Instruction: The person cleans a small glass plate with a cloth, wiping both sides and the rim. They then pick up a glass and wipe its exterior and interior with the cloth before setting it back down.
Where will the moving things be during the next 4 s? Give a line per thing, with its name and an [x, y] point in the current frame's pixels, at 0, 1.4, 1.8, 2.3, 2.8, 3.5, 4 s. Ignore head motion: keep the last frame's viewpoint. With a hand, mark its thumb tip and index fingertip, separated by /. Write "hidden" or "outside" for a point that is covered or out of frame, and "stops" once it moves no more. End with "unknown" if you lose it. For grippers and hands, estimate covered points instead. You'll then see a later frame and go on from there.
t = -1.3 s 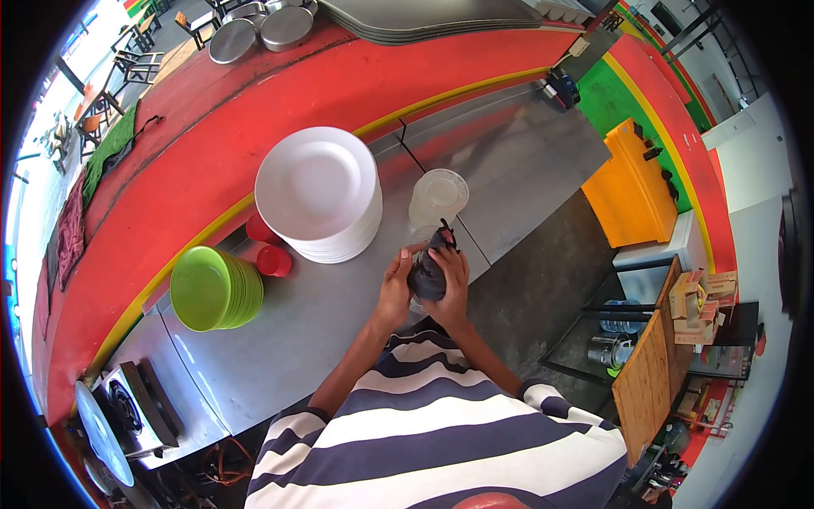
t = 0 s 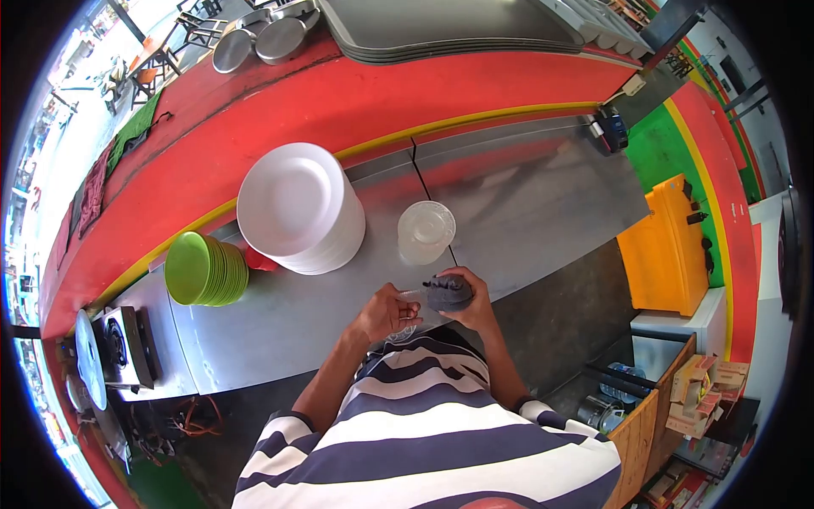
dark grey cloth: [448, 293] [478, 226] [490, 238] [425, 298] [418, 298] [431, 295] [423, 302]
small clear glass plate: [415, 303] [425, 227] stops
small clear glass dish: [402, 331] [402, 331] [402, 331] [395, 316] [402, 312] [416, 306] [421, 319]
left hand: [397, 281]/[418, 295] [412, 233]/[400, 229] [376, 273]/[380, 273] [381, 320]/[371, 319] [380, 310]/[381, 310] [389, 307]/[399, 284] [404, 310]/[419, 287]
right hand: [439, 310]/[441, 276] [473, 218]/[475, 209] [490, 226]/[491, 221] [421, 302]/[423, 288] [414, 306]/[417, 288] [425, 302]/[428, 287] [417, 313]/[415, 281]

